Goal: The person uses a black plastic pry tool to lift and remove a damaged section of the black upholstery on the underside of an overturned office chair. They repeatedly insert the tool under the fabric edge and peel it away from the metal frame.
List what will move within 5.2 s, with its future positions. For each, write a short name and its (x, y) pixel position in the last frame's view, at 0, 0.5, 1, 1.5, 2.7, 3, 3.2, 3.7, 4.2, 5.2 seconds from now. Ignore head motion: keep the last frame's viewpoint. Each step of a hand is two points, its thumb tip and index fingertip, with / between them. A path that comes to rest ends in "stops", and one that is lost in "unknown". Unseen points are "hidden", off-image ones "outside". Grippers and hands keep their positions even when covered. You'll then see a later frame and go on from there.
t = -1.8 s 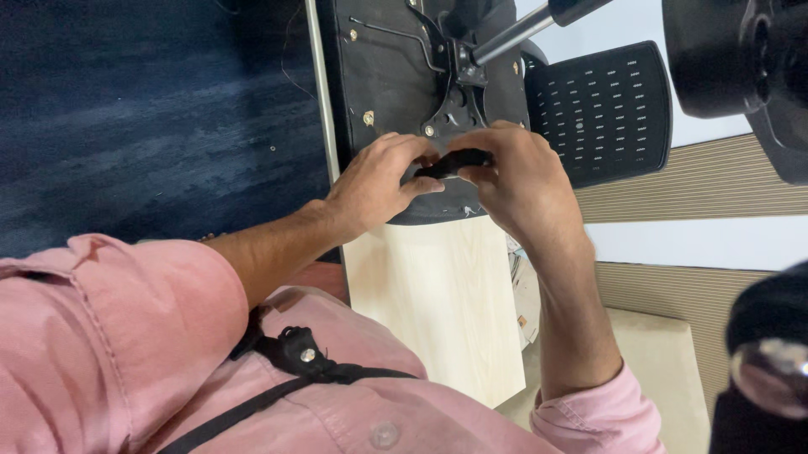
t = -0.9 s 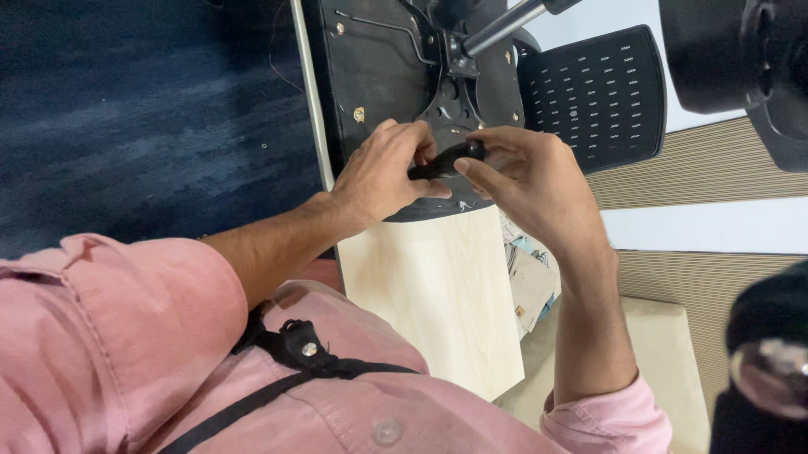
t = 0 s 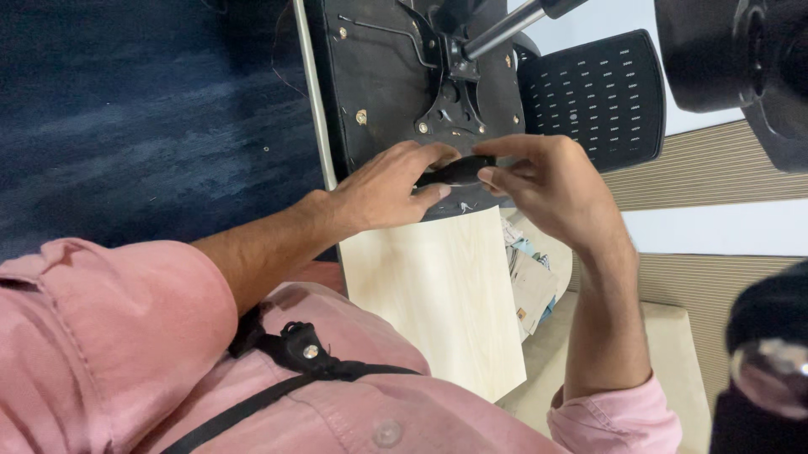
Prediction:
black-handled screwdriver: (452, 173) (453, 175) (457, 167) (451, 172) (449, 176) (445, 170) (441, 165) (438, 167) (436, 165) (452, 164)
left hand: (450, 192)/(457, 156) (462, 198)/(463, 162) (467, 179)/(470, 154) (473, 202)/(462, 157) (451, 194)/(445, 171) (438, 189)/(432, 179) (422, 186)/(407, 185) (397, 185)/(393, 188) (440, 192)/(438, 169) (456, 189)/(460, 159)
right hand: (478, 171)/(479, 147) (481, 174)/(491, 151) (479, 181)/(479, 146) (472, 172)/(481, 151) (476, 173)/(490, 163) (461, 147)/(483, 186) (460, 137)/(469, 167) (456, 152)/(467, 151) (468, 181)/(441, 161) (463, 168)/(455, 134)

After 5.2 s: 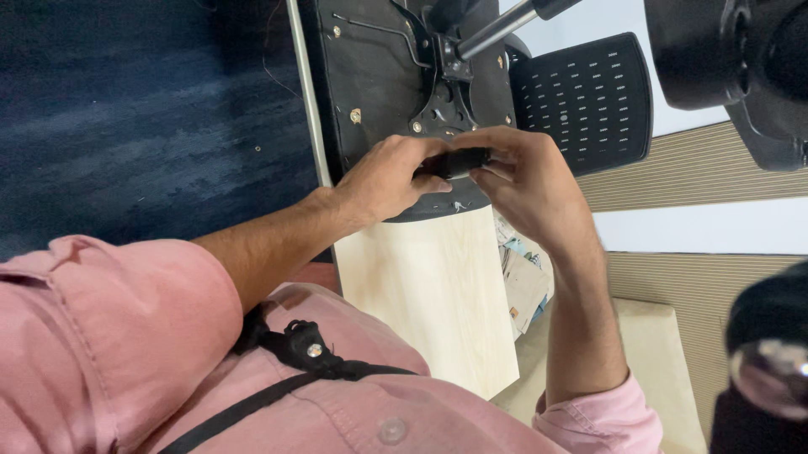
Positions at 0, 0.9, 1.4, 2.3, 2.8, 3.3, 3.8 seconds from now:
left hand: (451, 188)/(455, 159) (454, 189)/(454, 155) (458, 192)/(451, 157) (463, 192)/(456, 149) (463, 183)/(464, 150) (463, 200)/(458, 163) (463, 196)/(455, 148)
right hand: (459, 167)/(450, 133) (463, 173)/(453, 141) (469, 176)/(449, 147) (470, 152)/(485, 137) (467, 174)/(466, 140) (469, 170)/(468, 148) (473, 168)/(482, 143)

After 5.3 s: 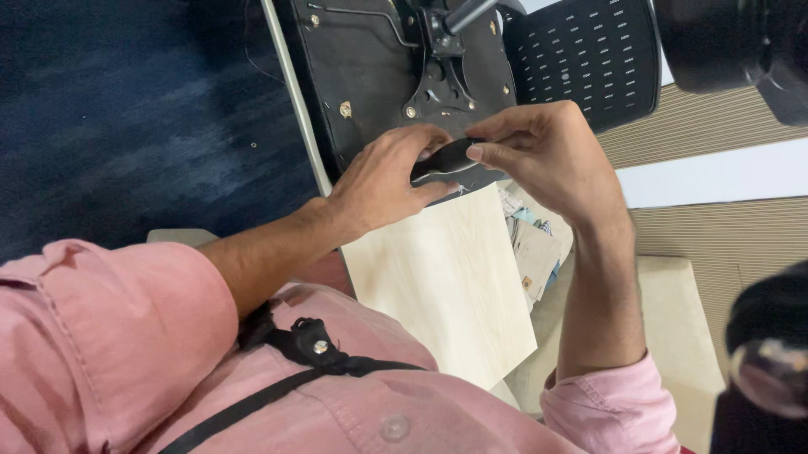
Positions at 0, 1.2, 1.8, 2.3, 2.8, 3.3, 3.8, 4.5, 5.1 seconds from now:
black-handled screwdriver: (442, 160) (438, 166) (438, 150) (436, 160) (438, 162) (440, 157) (440, 153) (436, 147) (439, 144)
left hand: (452, 187)/(445, 147) (441, 187)/(433, 166) (442, 173)/(435, 146) (444, 184)/(433, 147) (445, 184)/(441, 154) (446, 178)/(439, 151) (444, 174)/(436, 146) (445, 171)/(439, 137) (448, 165)/(448, 132)
right hand: (475, 152)/(476, 135) (461, 157)/(473, 151) (455, 158)/(461, 127) (459, 152)/(481, 153) (458, 155)/(470, 158) (464, 149)/(466, 136) (469, 148)/(476, 129) (463, 146)/(465, 124) (466, 139)/(488, 123)

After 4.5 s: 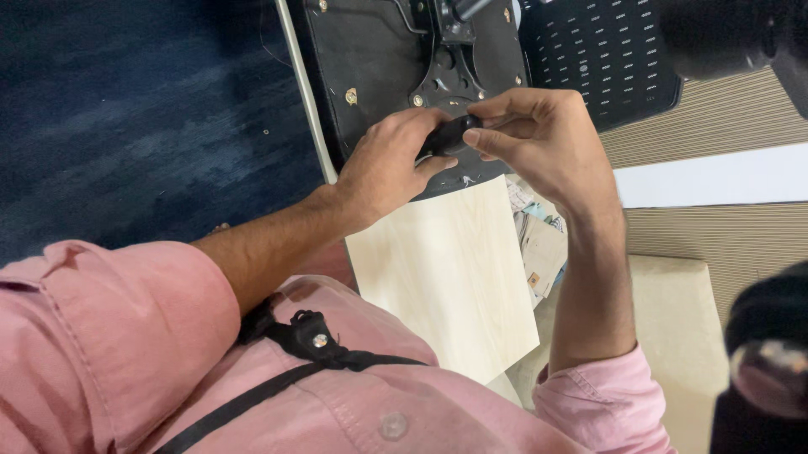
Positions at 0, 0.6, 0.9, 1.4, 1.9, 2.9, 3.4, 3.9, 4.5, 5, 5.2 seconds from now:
black-handled screwdriver: (444, 137) (447, 134) (448, 146) (449, 143) (456, 151) (453, 153) (454, 161) (449, 155) stops
left hand: (452, 162)/(447, 127) (456, 156)/(456, 122) (460, 165)/(460, 127) (462, 166)/(457, 126) (460, 175)/(467, 129) (466, 173)/(472, 124) (474, 184)/(467, 142) (462, 176)/(457, 151) (461, 177)/(459, 145) (463, 178)/(462, 141) (449, 173)/(457, 143)
right hand: (471, 136)/(474, 114) (474, 129)/(497, 113) (468, 134)/(468, 118) (464, 146)/(461, 122) (476, 151)/(475, 130) (473, 161)/(472, 130) (478, 148)/(491, 144) (462, 127)/(477, 154) (468, 164)/(470, 127) (488, 164)/(488, 135) (464, 152)/(466, 124)

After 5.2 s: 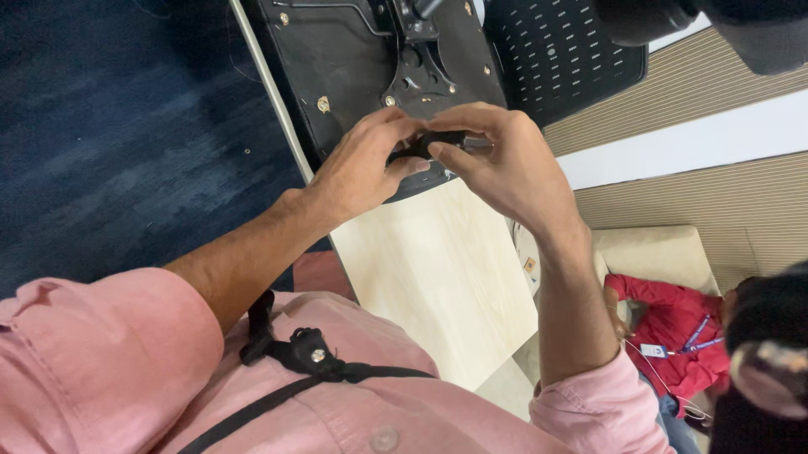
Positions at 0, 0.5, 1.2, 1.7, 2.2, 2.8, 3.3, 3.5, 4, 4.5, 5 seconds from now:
black-handled screwdriver: (423, 145) (414, 145) (418, 151) (420, 150) (418, 147) (423, 143) (422, 141) (420, 149) (428, 142) (428, 132) (424, 129)
left hand: (424, 167)/(428, 136) (429, 172)/(428, 137) (431, 176)/(415, 136) (432, 176)/(421, 139) (431, 178)/(418, 139) (440, 171)/(443, 135) (431, 164)/(430, 128) (434, 172)/(425, 134) (428, 160)/(429, 135) (432, 151)/(423, 121) (438, 153)/(410, 123)
right hand: (432, 145)/(431, 116) (424, 157)/(415, 119) (441, 139)/(446, 131) (442, 139)/(448, 128) (442, 141)/(447, 119) (434, 148)/(421, 111) (444, 139)/(450, 117) (436, 138)/(444, 122) (450, 140)/(449, 114) (442, 120)/(453, 104) (445, 120)/(452, 99)

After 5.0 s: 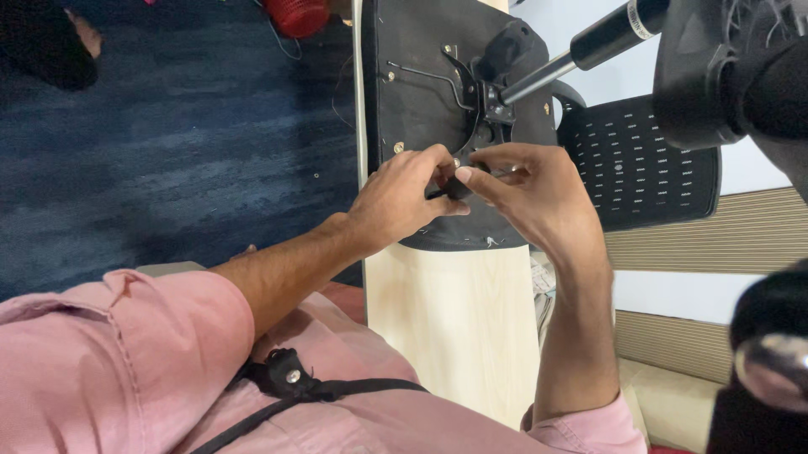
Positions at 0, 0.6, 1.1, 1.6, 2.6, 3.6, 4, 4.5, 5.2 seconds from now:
left hand: (461, 212)/(444, 179) (470, 210)/(466, 172) (466, 213)/(471, 177) (461, 210)/(464, 182) (454, 216)/(442, 179) (465, 216)/(462, 183) (466, 217)/(459, 186) (465, 213)/(473, 182) (477, 229)/(474, 175)
right hand: (475, 183)/(487, 169) (466, 183)/(454, 152) (472, 188)/(458, 159) (459, 183)/(457, 153) (474, 203)/(451, 174) (476, 188)/(493, 169) (478, 186)/(493, 175) (469, 185)/(486, 168) (478, 187)/(494, 189)

